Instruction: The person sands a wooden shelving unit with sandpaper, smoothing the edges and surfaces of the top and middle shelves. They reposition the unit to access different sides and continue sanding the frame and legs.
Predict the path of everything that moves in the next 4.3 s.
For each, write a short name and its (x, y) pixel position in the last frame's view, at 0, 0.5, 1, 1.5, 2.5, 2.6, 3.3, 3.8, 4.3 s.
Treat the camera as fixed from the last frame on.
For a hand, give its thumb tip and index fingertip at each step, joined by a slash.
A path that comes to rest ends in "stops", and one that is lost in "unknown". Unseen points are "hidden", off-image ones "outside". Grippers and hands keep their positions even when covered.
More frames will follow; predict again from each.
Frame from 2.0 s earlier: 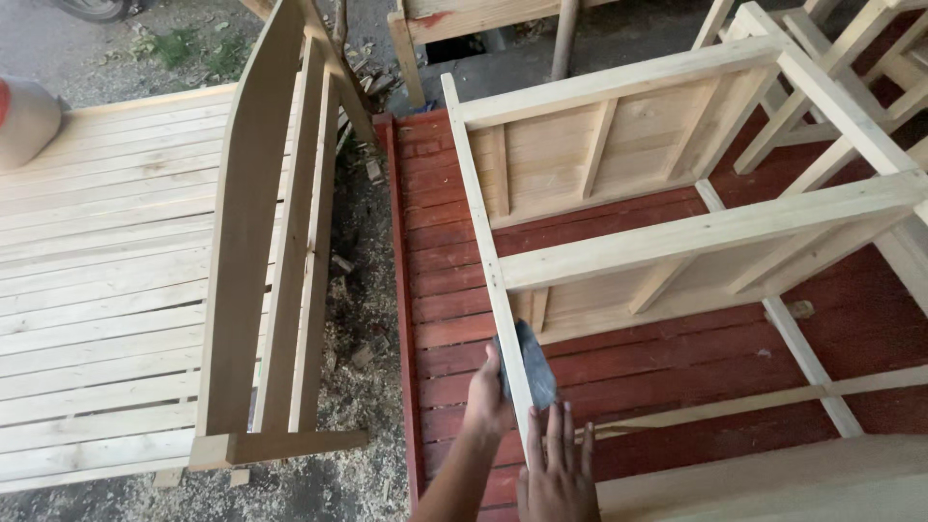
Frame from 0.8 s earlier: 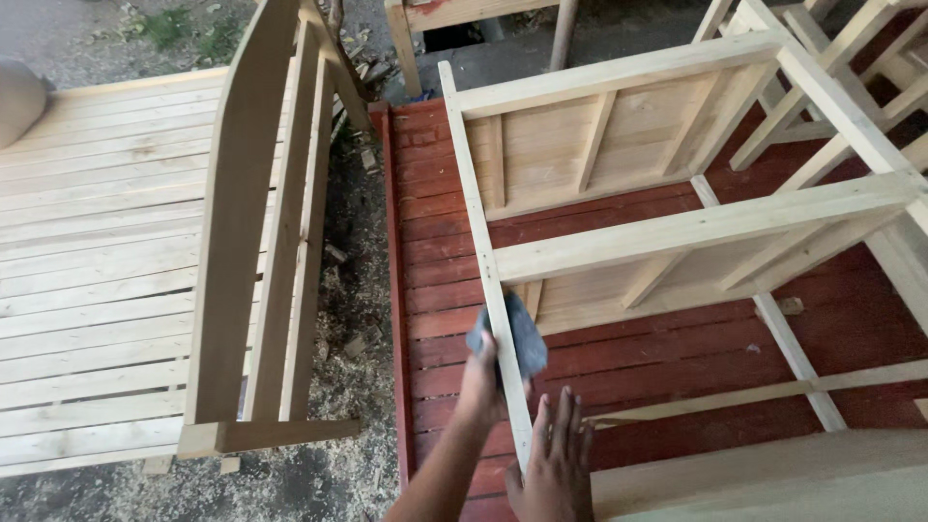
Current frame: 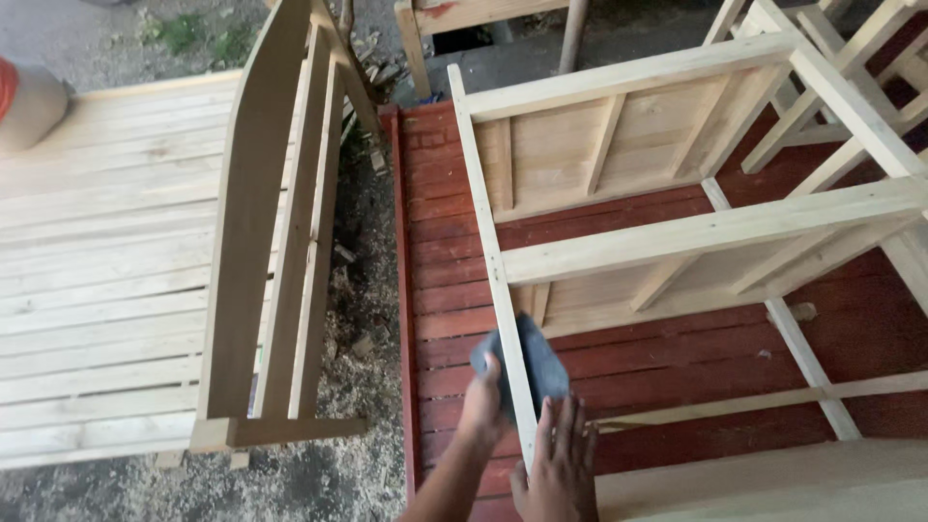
sandpaper sheet, dark with yellow backing: (531, 362) (504, 368) (474, 374) (486, 381) (485, 343) (467, 318) (481, 347) (472, 314) (474, 354)
left hand: (486, 342)/(516, 334) (517, 347)/(509, 316) (523, 374)/(528, 346) (525, 380)/(513, 375) (524, 350)/(514, 345) (523, 338)/(513, 332) (537, 354)/(538, 335) (524, 320)/(532, 298) (533, 364)/(542, 338)
right hand: (521, 460)/(551, 392) (518, 463)/(550, 396) (579, 457)/(602, 442) (601, 444)/(620, 431) (606, 444)/(620, 444) (606, 444)/(620, 444) (610, 445)/(621, 445) (613, 447)/(623, 443) (616, 444)/(626, 436)

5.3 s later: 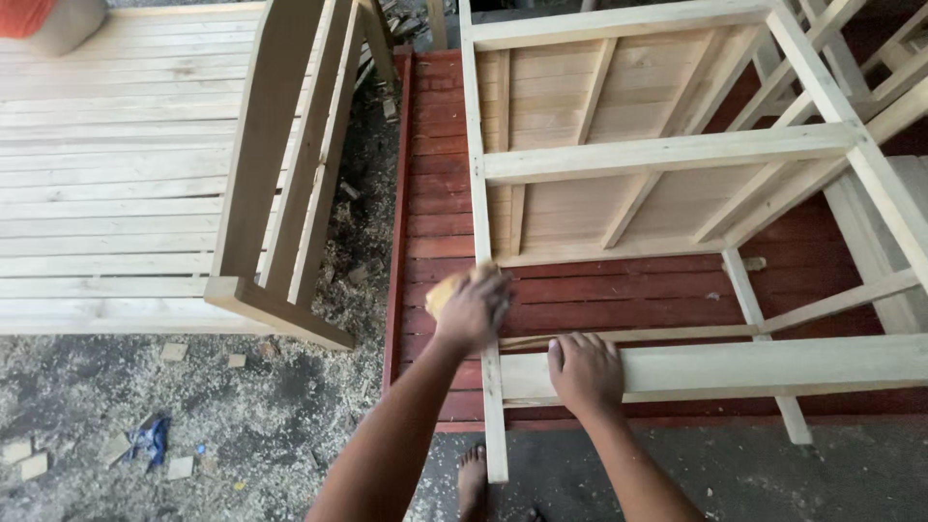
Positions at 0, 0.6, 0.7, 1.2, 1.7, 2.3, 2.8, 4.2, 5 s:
sandpaper sheet, dark with yellow backing: (455, 290) (458, 300) (468, 309) (457, 300) (459, 309) (474, 292) (473, 288) (471, 192) (467, 164)
left hand: (508, 312)/(513, 300) (511, 325)/(500, 325) (510, 328)/(501, 325) (505, 327)/(497, 324) (502, 322)/(510, 302) (500, 320)/(502, 294) (496, 318)/(498, 295) (494, 204)/(490, 182) (491, 176)/(490, 157)
right hand: (554, 342)/(561, 345) (553, 339)/(560, 345) (552, 338)/(560, 344) (552, 338)/(562, 344) (554, 339)/(561, 347) (548, 339)/(558, 342) (529, 360)/(543, 338) (523, 370)/(539, 367) (525, 371)/(543, 368)

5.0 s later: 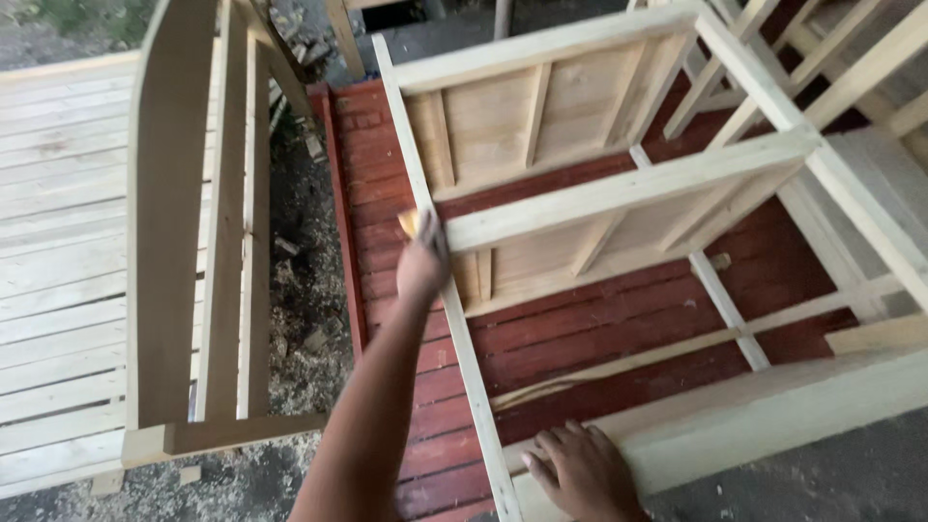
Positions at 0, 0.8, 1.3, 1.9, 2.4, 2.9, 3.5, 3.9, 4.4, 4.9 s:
sandpaper sheet, dark with yellow backing: (413, 223) (399, 198) (404, 229) (402, 211) (398, 200) (395, 186) (415, 242) (438, 329) (475, 450) (462, 396)
left hand: (443, 232)/(436, 210) (427, 206)/(421, 189) (429, 242)/(422, 224) (422, 221)/(418, 205) (422, 216)/(418, 206) (421, 205)/(417, 190) (441, 258)/(437, 240) (470, 344)/(461, 318) (509, 474)/(504, 432) (479, 426)/(456, 393)
right hand: (528, 457)/(544, 445) (466, 267)/(463, 219) (457, 281)/(453, 233) (459, 290)/(452, 233) (458, 285)/(450, 234) (457, 284)/(451, 237) (471, 276)/(453, 228) (485, 395)/(475, 359) (524, 430)/(527, 414) (530, 423)/(534, 418)

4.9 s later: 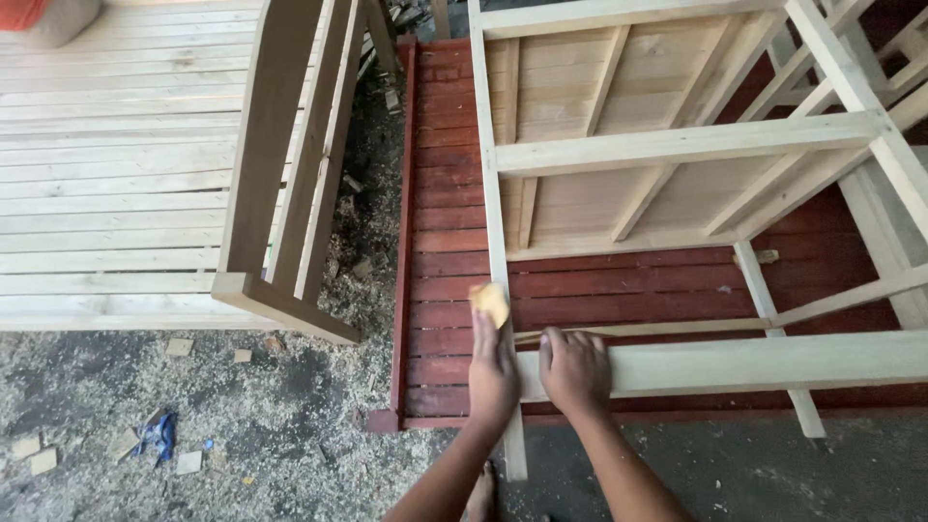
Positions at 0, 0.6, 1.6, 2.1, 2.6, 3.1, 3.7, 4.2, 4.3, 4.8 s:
sandpaper sheet, dark with yellow backing: (490, 304) (474, 311) (510, 382) (504, 334) (505, 319) (513, 357) (495, 400) (510, 380) (483, 371) (470, 350)
left hand: (500, 332)/(485, 302) (487, 321)/(494, 332) (494, 412)/(508, 365) (513, 386)/(509, 340) (513, 374)/(505, 332) (514, 397)/(509, 347) (483, 448)/(479, 402) (516, 403)/(508, 370) (485, 387)/(471, 368) (524, 338)/(519, 314)
right hand: (545, 339)/(550, 339) (539, 342)/(542, 342) (560, 397)/(559, 343) (561, 403)/(551, 340) (568, 399)/(549, 337) stops

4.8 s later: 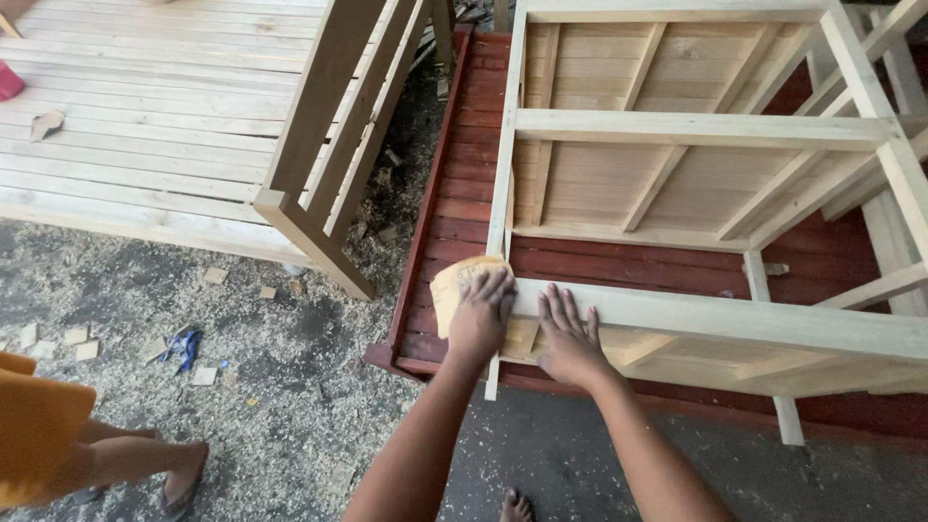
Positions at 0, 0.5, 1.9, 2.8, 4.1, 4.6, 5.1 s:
sandpaper sheet, dark with yellow backing: (464, 290) (456, 281) (490, 242) (478, 291) (503, 376) (500, 403) (494, 410)
left hand: (515, 286)/(515, 266) (498, 306)/(500, 286) (506, 266)/(514, 251) (480, 290)/(486, 286) (491, 339)/(511, 344) (495, 324)/(508, 334) (494, 334)/(504, 341)
right hand: (547, 359)/(544, 294) (546, 359)/(542, 295) (549, 366)/(542, 299) (536, 370)/(539, 294) (506, 383)/(515, 366) (505, 377)/(517, 361) (502, 371)/(510, 354)

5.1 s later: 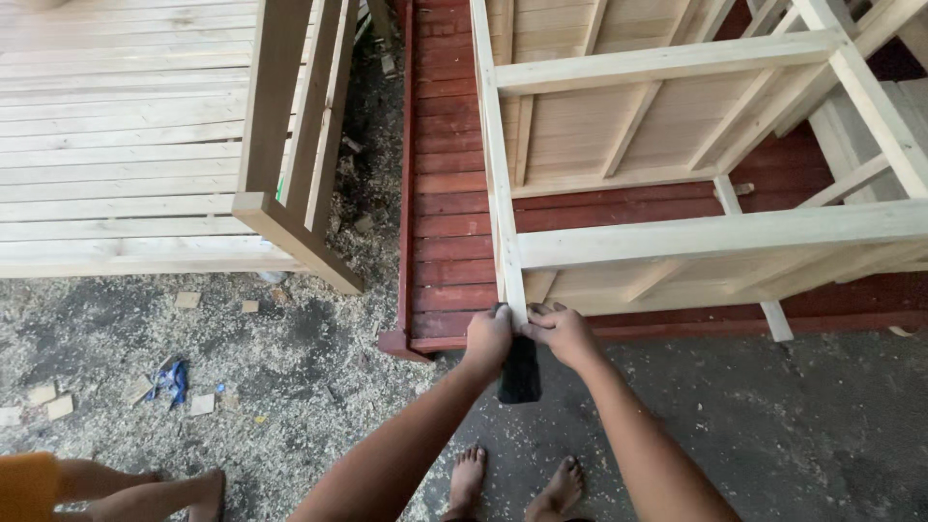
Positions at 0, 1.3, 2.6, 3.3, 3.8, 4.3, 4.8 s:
sandpaper sheet, dark with yellow backing: (519, 365) (531, 337) (533, 328) (534, 370) (493, 239) (464, 279) (473, 313)
left hand: (505, 294)/(515, 300) (505, 300)/(523, 295) (506, 299)/(529, 298) (511, 314)/(524, 310) (524, 269)/(515, 246) (528, 311)/(532, 294) (537, 335)/(528, 331)
right hand: (520, 327)/(522, 310) (520, 338)/(579, 294) (523, 339)/(578, 302) (523, 339)/(574, 299) (520, 336)/(520, 327) (562, 308)/(565, 299) (584, 292)/(567, 250)

